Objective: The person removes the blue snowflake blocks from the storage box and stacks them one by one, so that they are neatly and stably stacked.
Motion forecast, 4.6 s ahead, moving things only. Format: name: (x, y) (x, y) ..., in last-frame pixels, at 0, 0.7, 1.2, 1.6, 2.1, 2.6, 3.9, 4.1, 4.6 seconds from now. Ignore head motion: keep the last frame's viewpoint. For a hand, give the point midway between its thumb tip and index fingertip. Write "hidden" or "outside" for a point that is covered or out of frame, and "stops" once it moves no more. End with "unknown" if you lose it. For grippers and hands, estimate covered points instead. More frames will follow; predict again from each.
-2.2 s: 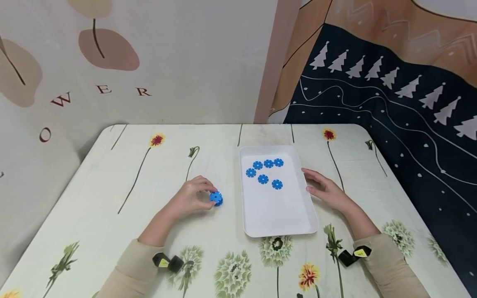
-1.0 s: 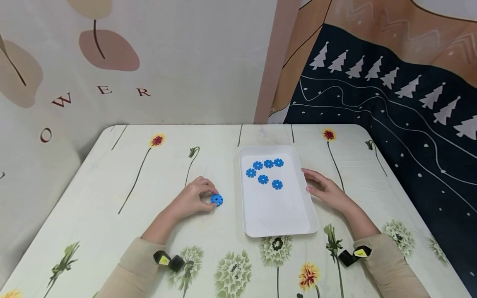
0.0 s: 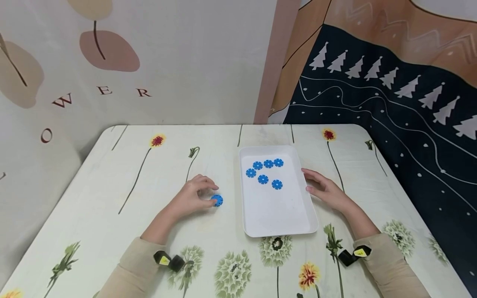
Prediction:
blue snowflake block: (277, 185) (277, 185) (277, 185) (277, 185) (277, 185) (278, 186) (265, 179) (257, 180) (237, 185)
left hand: (211, 197) (237, 187) (263, 188) (271, 184) (272, 186) (272, 189) (259, 181) (252, 182) (230, 187)

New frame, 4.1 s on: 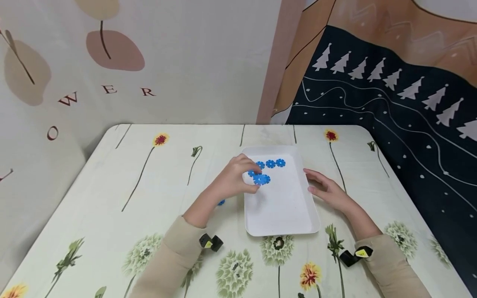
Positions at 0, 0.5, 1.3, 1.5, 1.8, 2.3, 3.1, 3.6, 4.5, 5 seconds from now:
blue snowflake block: (259, 180) (239, 184) (220, 194) (218, 196) (218, 198) stops
left hand: (254, 181) (233, 186) (212, 195) (212, 197) (212, 199) (212, 201) (212, 201) (220, 188) (258, 180) (261, 179)

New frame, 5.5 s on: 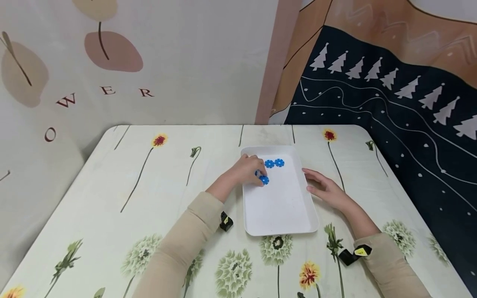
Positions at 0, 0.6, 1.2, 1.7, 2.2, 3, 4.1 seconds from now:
blue snowflake block: (265, 180) (264, 178) (256, 177) (245, 183) (228, 190) (217, 197) (217, 199)
left hand: (259, 181) (258, 179) (251, 179) (239, 185) (222, 192) (211, 200) (211, 201)

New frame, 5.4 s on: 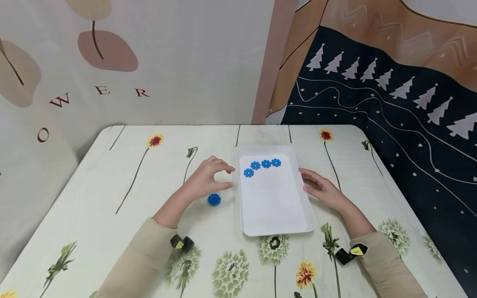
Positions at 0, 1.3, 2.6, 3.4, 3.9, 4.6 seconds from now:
blue snowflake block: (249, 172) (249, 172) (250, 174) (249, 173) (247, 170) (239, 168)
left hand: (226, 178) (244, 170) (244, 175) (244, 175) (242, 173) (234, 169)

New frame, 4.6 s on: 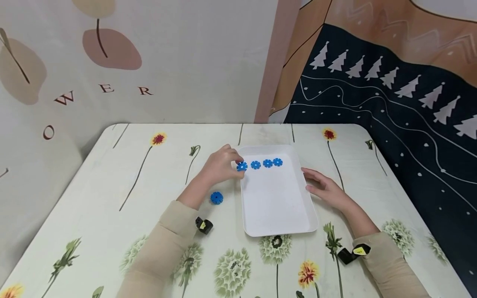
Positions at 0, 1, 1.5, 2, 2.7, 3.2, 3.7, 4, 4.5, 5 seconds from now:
blue snowflake block: (241, 166) (218, 188) (216, 195) (216, 197) stops
left hand: (237, 168) (214, 189) (210, 197) (211, 199) (210, 198) (210, 199) (215, 189) (225, 176) (246, 166) (251, 164)

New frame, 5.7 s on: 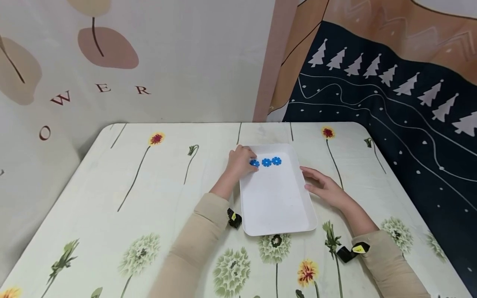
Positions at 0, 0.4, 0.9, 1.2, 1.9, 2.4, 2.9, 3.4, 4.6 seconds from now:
blue snowflake block: (255, 163) (255, 163) (256, 164) (252, 162) (250, 164) (250, 166) (250, 164) (244, 162) (216, 187)
left hand: (251, 164) (251, 166) (252, 166) (251, 166) (247, 166) (247, 169) (249, 166) (242, 164) (214, 190)

